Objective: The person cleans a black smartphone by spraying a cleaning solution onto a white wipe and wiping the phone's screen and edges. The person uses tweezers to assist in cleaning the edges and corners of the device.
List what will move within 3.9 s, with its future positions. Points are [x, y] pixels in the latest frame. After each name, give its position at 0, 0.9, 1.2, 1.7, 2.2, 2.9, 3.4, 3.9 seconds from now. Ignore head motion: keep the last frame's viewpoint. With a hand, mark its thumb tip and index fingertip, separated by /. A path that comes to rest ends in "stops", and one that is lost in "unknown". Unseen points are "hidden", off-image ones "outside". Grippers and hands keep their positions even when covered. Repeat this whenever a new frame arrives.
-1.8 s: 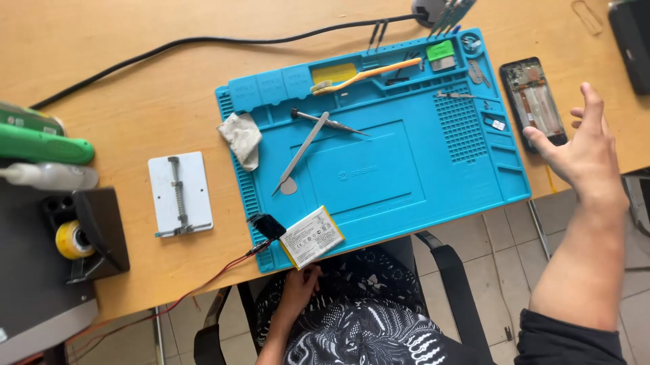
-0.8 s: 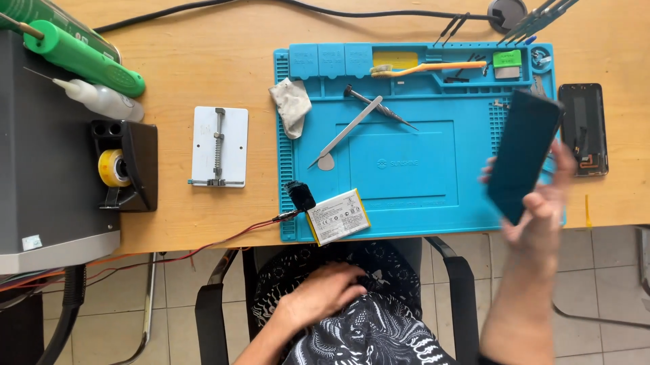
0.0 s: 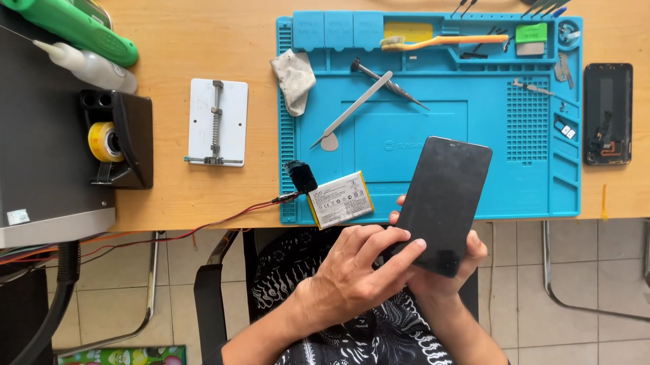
black smartphone: [443, 205] [423, 169] [418, 168] [424, 172] stops
crumpled grey cloth: [295, 80] [299, 73] [270, 75] [273, 87] stops
folded white wipe: hidden hidden hidden hidden hidden hidden [605, 302] [634, 274]
white desk drawer: hidden hidden hidden hidden [603, 225] [599, 267] [592, 267] [617, 227]
left hand: [414, 262]/[420, 243] [304, 101]/[294, 82] [269, 87]/[263, 69] [251, 279]/[256, 265] [301, 266]/[302, 267] [304, 257]/[306, 260] [302, 257]/[305, 261] [308, 264]/[310, 262]
right hand: [474, 231]/[420, 196] [439, 177]/[428, 153] [437, 174]/[439, 148] [590, 241]/[587, 242] [559, 217]/[541, 196] [564, 261]/[573, 242] [607, 313]/[608, 313] [638, 286]/[638, 282]

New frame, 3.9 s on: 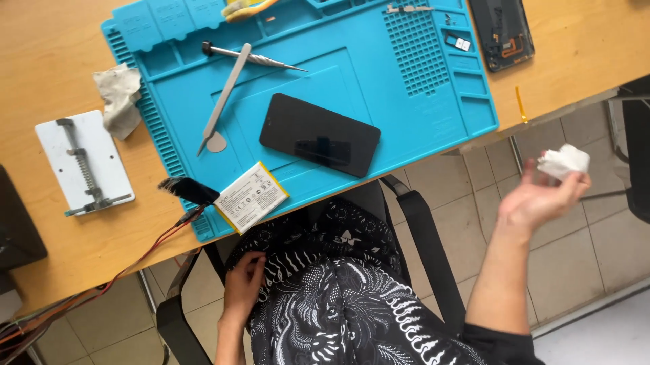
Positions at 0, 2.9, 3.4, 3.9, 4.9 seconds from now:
folded white wipe: [564, 162] [364, 204] [420, 105] [313, 109] [369, 204]
green spray can: hidden hidden hidden outside [307, 281]
right hand: [569, 172]/[570, 169] [368, 206]/[368, 203] [429, 98]/[450, 93] [318, 172]/[303, 103] [383, 220]/[383, 179]

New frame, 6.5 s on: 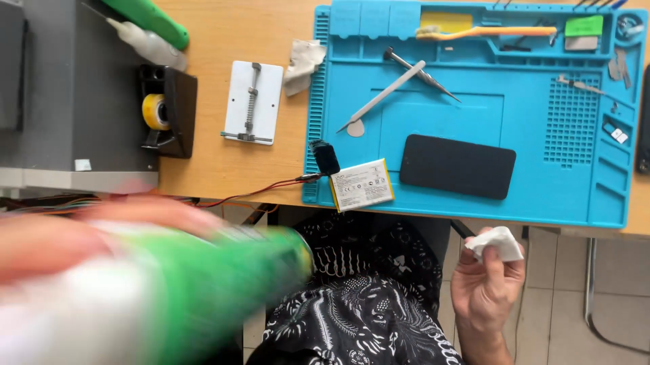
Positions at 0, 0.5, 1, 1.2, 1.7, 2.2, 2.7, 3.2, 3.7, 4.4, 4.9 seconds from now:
black smartphone: [457, 166] [457, 166] [457, 166] [457, 166] [457, 166] [457, 166] [461, 165] [473, 173] stops
folded white wipe: [494, 244] [514, 246] [509, 181] [426, 163] [410, 168] [439, 177] [617, 211] [442, 193] [507, 166] [486, 178] [504, 163]
green spray can: [183, 289] [212, 125] [232, 16] [232, 16] [232, 16] [232, 16] [232, 16] [232, 16] hidden hidden hidden
right hand: [490, 249]/[504, 239] [511, 251]/[522, 248] [511, 175]/[519, 182] [440, 171]/[433, 170] [421, 180]/[412, 174] [461, 187]/[448, 181] [612, 218]/[636, 213] [412, 250]/[440, 199] [456, 222]/[500, 164] [494, 191]/[484, 184] [507, 169]/[506, 170]

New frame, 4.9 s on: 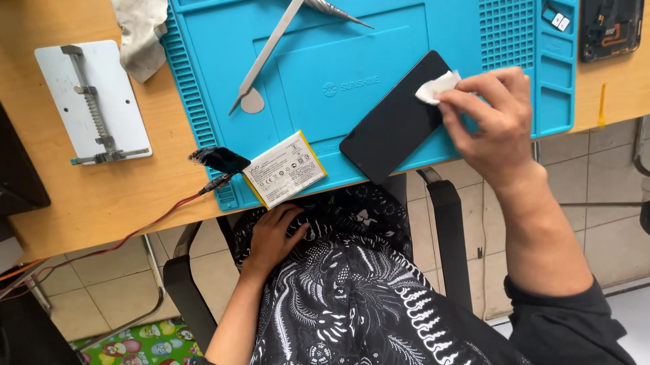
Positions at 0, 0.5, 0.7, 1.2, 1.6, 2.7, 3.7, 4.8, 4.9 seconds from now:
folded white wipe: [438, 88] [414, 65] [385, 97] [365, 132] [442, 82] [423, 54] [418, 123] [437, 87] [367, 160]
left hand: [308, 224]/[302, 210] [307, 219]/[302, 209] [307, 219]/[302, 209] [321, 222]/[321, 215] [398, 175]/[395, 123] [393, 169]/[387, 122] [390, 172]/[385, 124] [304, 218]/[302, 204] [304, 216]/[300, 203]
right hand: [442, 95]/[441, 97] [423, 80]/[421, 78] [398, 107]/[392, 113] [380, 140]/[368, 146] [452, 92]/[447, 94] [433, 61]/[427, 65] [402, 201]/[416, 129] [396, 181]/[434, 93] [358, 254]/[366, 167]

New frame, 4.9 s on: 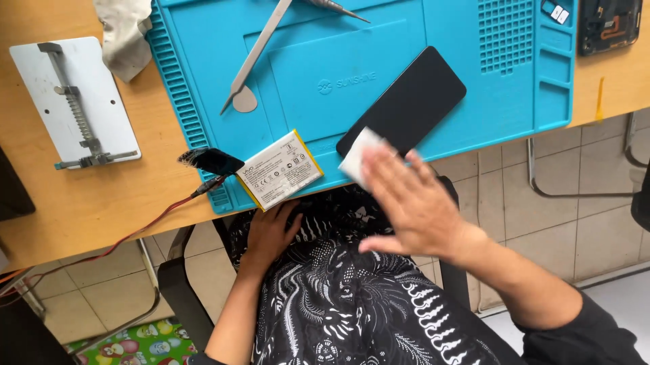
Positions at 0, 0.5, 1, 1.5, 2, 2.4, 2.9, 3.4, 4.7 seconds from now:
folded white wipe: [364, 157] [385, 99] [370, 105] [336, 130] [416, 60] [456, 94] [389, 142] [460, 93] [451, 108]
right hand: [356, 253]/[363, 165] [358, 200]/[383, 103] [357, 196]/[369, 109] [332, 227]/[328, 141] [397, 149]/[412, 63] [428, 178]/[449, 100] [385, 223]/[386, 150] [422, 168]/[453, 94] [413, 150]/[449, 104]

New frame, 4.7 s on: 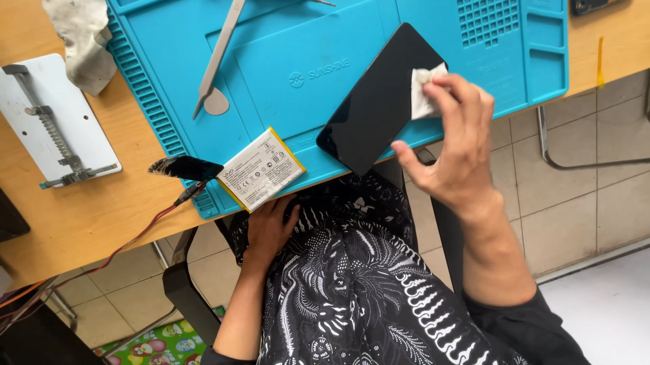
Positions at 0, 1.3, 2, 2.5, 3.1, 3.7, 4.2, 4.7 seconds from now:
folded white wipe: [429, 91] [366, 124] [383, 72] [378, 78] [357, 124] [360, 122] [319, 83] [320, 90]
metal tweezers: [220, 53] [220, 53] [220, 53] [220, 53] [220, 53] [412, 91] [578, 124] [470, 142]
left hand: [297, 206]/[294, 193] [398, 212]/[376, 142] [412, 165]/[400, 86] [411, 162]/[410, 81] [372, 177]/[373, 130] [390, 177]/[377, 126] [383, 163]/[351, 100] [384, 152]/[345, 111]
right hand: [393, 139]/[427, 87] [478, 70]/[485, 27] [462, 76]/[466, 42] [463, 75]/[466, 42] [382, 30]/outside outside [634, 103]/[560, 62] [430, 126]/[429, 111]

